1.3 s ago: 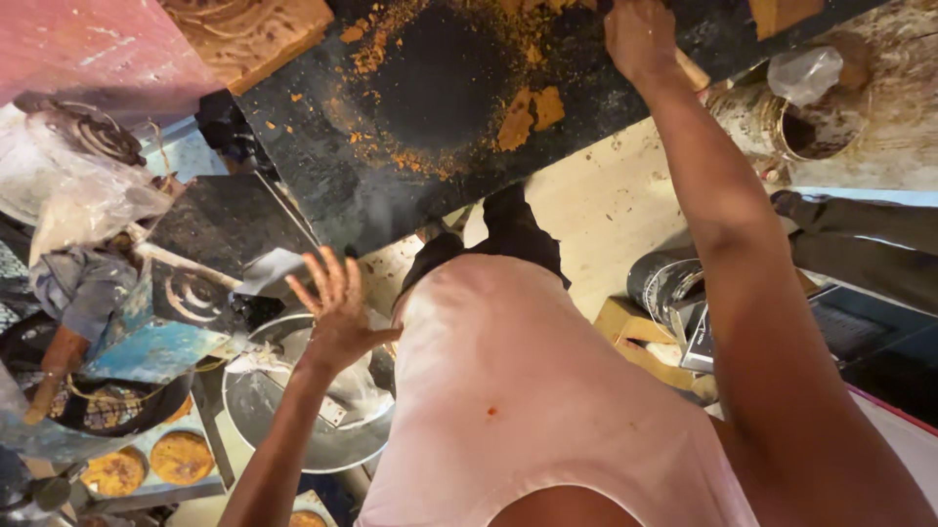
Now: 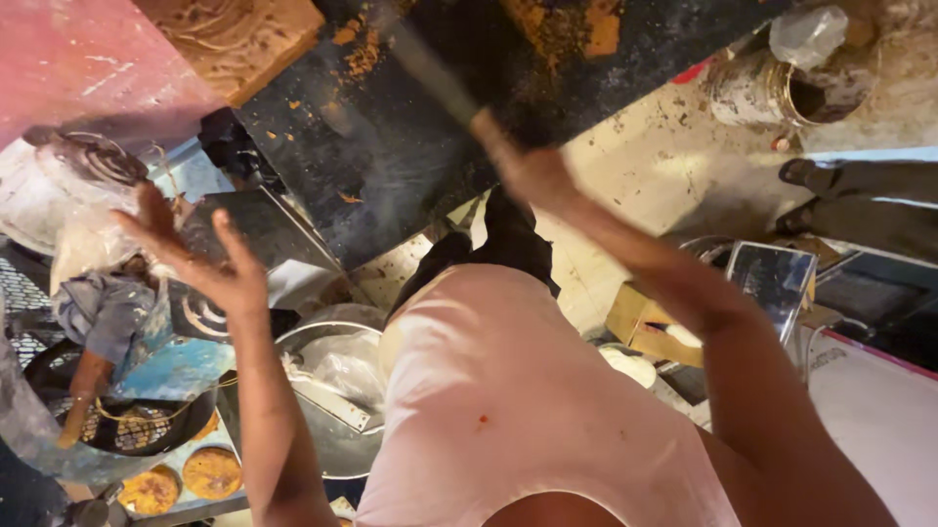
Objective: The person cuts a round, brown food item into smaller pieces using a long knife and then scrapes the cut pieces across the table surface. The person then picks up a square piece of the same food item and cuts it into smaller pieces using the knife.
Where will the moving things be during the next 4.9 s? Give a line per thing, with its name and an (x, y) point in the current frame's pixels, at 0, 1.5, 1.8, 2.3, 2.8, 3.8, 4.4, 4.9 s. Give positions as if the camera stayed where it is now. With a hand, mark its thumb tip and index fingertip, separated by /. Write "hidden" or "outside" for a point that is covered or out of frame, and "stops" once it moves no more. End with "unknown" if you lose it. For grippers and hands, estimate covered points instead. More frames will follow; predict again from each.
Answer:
long knife with wooden handle: (444, 85) (464, 38) (374, 72) (476, 13) (419, 40) (521, 36) (521, 36) outside
brown cake slab with swirled top: (234, 35) (234, 35) (234, 35) (234, 35) (234, 35) (340, 101) (339, 112) (333, 100)
pile of brown cake trimmings: (564, 23) (564, 23) (564, 23) outside outside stops
left hand: (218, 210)/(119, 221) (352, 150)/(297, 132) (368, 171)/(322, 153) (391, 170)/(353, 139) (369, 158)/(326, 128) (282, 101)/(253, 84) (309, 92)/(264, 57) (404, 107)/(338, 49)
right hand: (503, 163)/(488, 126) (474, 76)/(474, 24) (403, 115)/(388, 64) (470, 48)/outside (434, 72)/(431, 40) (422, 79)/(429, 29) (400, 120)/(409, 73) (542, 117)/(562, 60)

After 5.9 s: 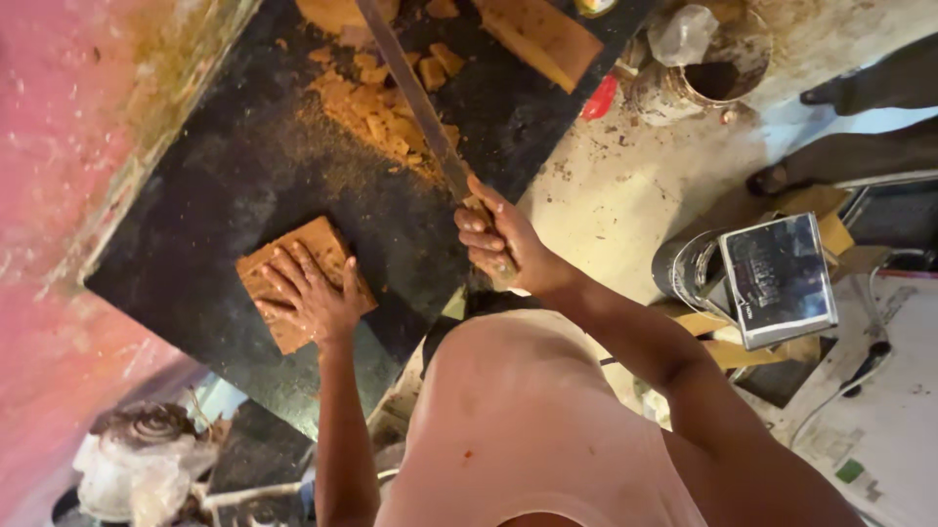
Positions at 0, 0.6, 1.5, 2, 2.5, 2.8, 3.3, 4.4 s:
long knife with wooden handle: (422, 110) (436, 127) (303, 254) (285, 281) (289, 276) (291, 280) (305, 265) (296, 247)
brown cake slab with swirled top: (305, 284) (307, 268) (268, 314) (244, 313) (227, 286) (226, 284) (217, 284) (212, 295)
left hand: (352, 259)/(292, 244) (344, 250)/(284, 237) (344, 331)/(304, 287) (300, 268)/(273, 250) (283, 243)/(255, 223) (284, 244)/(257, 225) (285, 239)/(254, 222) (295, 294)/(249, 280)
right hand: (475, 177)/(485, 227) (483, 177)/(494, 224) (417, 298)/(395, 274) (379, 328)/(355, 298) (355, 325)/(337, 290) (367, 337)/(347, 304) (383, 331)/(364, 297) (358, 286)/(344, 255)

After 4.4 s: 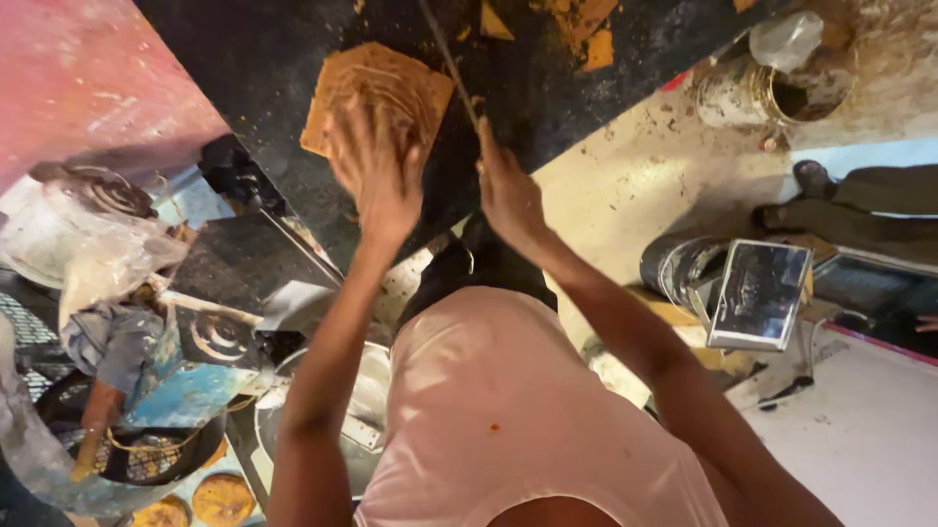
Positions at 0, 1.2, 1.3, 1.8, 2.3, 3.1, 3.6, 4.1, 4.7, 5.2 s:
long knife with wooden handle: (462, 88) (467, 70) (509, 105) (498, 144) (491, 93) (510, 67) (462, 118) (468, 130) (483, 149) (525, 99)
brown cake slab with swirled top: (377, 108) (408, 69) (420, 74) (404, 82) (386, 89) (387, 108) (396, 120) (397, 120) (399, 128) (402, 128)
left hand: (416, 147)/(371, 106) (452, 40)/(431, 2) (456, 41)/(432, 6) (442, 47)/(415, 7) (378, 36)/(371, 13) (403, 149)/(350, 113) (432, 90)/(411, 65) (431, 85)/(414, 63) (431, 82)/(412, 57) (369, 80)/(364, 76)
right hand: (482, 165)/(488, 122) (516, 175)/(498, 126) (528, 187)/(525, 142) (505, 209)/(508, 170) (510, 174)/(525, 125) (509, 96)/(519, 53) (499, 189)/(496, 139) (507, 212)/(495, 165) (516, 214)/(506, 168) (528, 158)/(544, 120)

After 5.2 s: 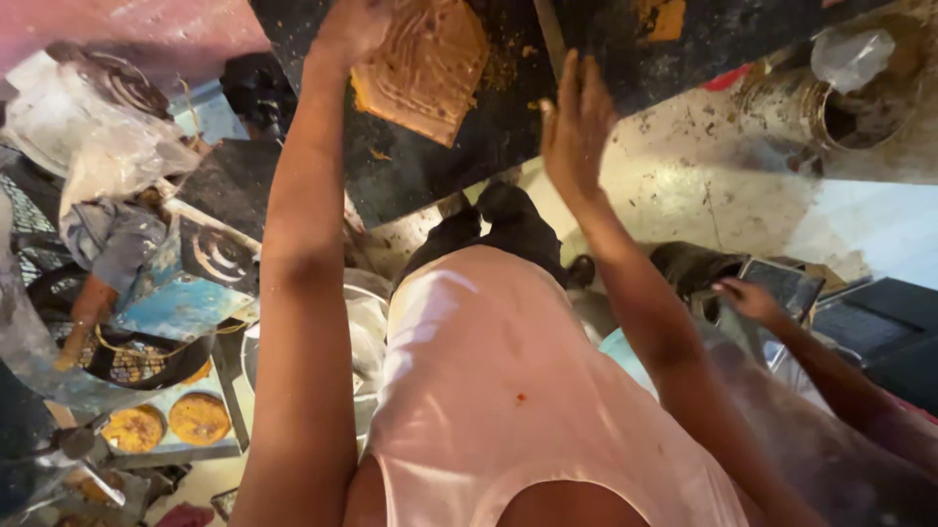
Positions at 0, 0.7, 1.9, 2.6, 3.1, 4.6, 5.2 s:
long knife with wooden handle: (554, 41) (553, 43) (460, 55) (468, 59) (435, 32) (475, 50) (449, 61)
brown cake slab with swirled top: (418, 62) (425, 66) (387, 45) (381, 44) (380, 55) (388, 75) (380, 65)
left hand: (390, 0)/outside (462, 144)/(404, 71) (430, 23)/outside (428, 18)/outside (307, 42)/(307, 28) (339, 35)/(315, 11) (427, 34)/outside
right hand: (545, 109)/(571, 67) (546, 74)/(563, 30) (502, 155)/(496, 104) (500, 145)/(499, 96) (443, 62)/(439, 18) (495, 118)/(499, 76) (490, 134)/(477, 80)

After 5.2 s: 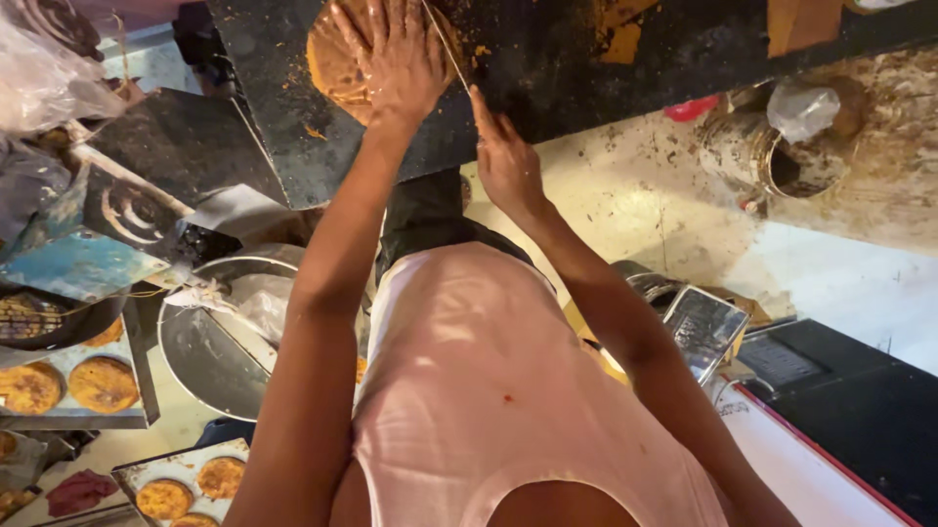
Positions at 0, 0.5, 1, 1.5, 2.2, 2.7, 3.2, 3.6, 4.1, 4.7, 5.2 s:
long knife with wooden handle: (453, 62) (463, 64) (476, 106) (443, 62) (467, 69) (466, 45) (486, 59) (476, 45) (471, 45) (502, 76) (536, 70)
brown cake slab with swirled top: (380, 56) (383, 50) (384, 52) (380, 87) (397, 69) (396, 60) (403, 62) (394, 59) (401, 56) (425, 74) (461, 70)
left hand: (433, 31)/outside (438, 30)/outside (431, 21)/outside (307, 71)/(329, 55) (446, 36)/(412, 0) (438, 32)/(418, 3) (361, 2)/outside (428, 35)/(394, 1) (453, 23)/outside (366, 21)/(373, 9) (507, 72)/(479, 21)
right hand: (485, 141)/(480, 85) (498, 159)/(494, 109) (507, 188)/(504, 151) (444, 92)/(448, 50) (494, 135)/(486, 82) (490, 125)/(488, 77) (486, 112)/(497, 77) (502, 121)/(500, 65) (497, 124)/(492, 65) (495, 129)/(496, 103) (544, 150)/(556, 99)

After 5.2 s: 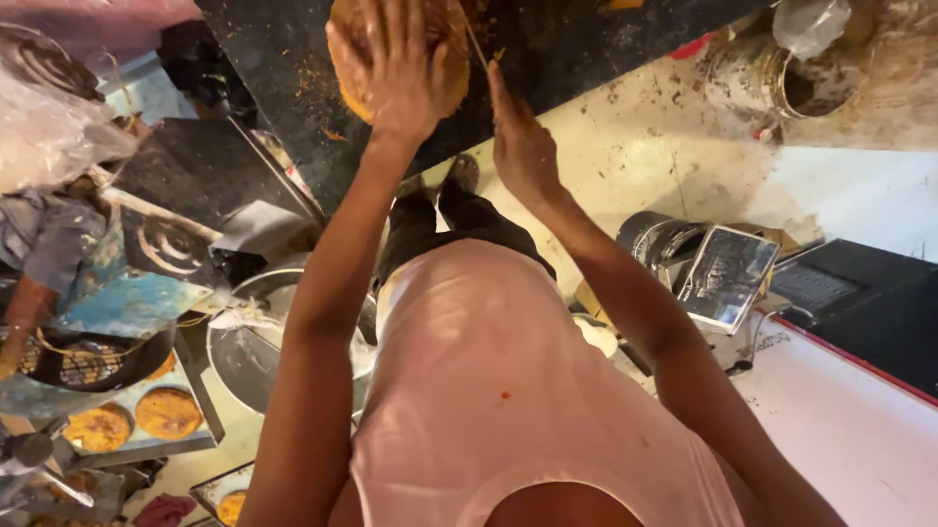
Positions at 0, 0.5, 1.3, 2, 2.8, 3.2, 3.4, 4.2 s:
long knife with wooden handle: (476, 44) (477, 50) (471, 22) (493, 62) (526, 49) (495, 54) (497, 66) (547, 55)
brown cake slab with swirled top: (399, 56) (409, 57) (422, 63) (425, 57) (430, 54) (432, 54) (430, 52) (436, 48)
left hand: (446, 51)/outside (461, 30)/outside (374, 38)/(354, 11) (476, 34)/outside (497, 64)/outside (484, 34)/outside (483, 27)/outside (466, 20)/outside
right hand: (501, 127)/(501, 73) (495, 137)/(495, 76) (479, 68)/(473, 41) (520, 166)/(522, 107) (526, 141)/(539, 86) (505, 161)/(516, 99) (504, 162)/(516, 100) (554, 151)/(559, 101)

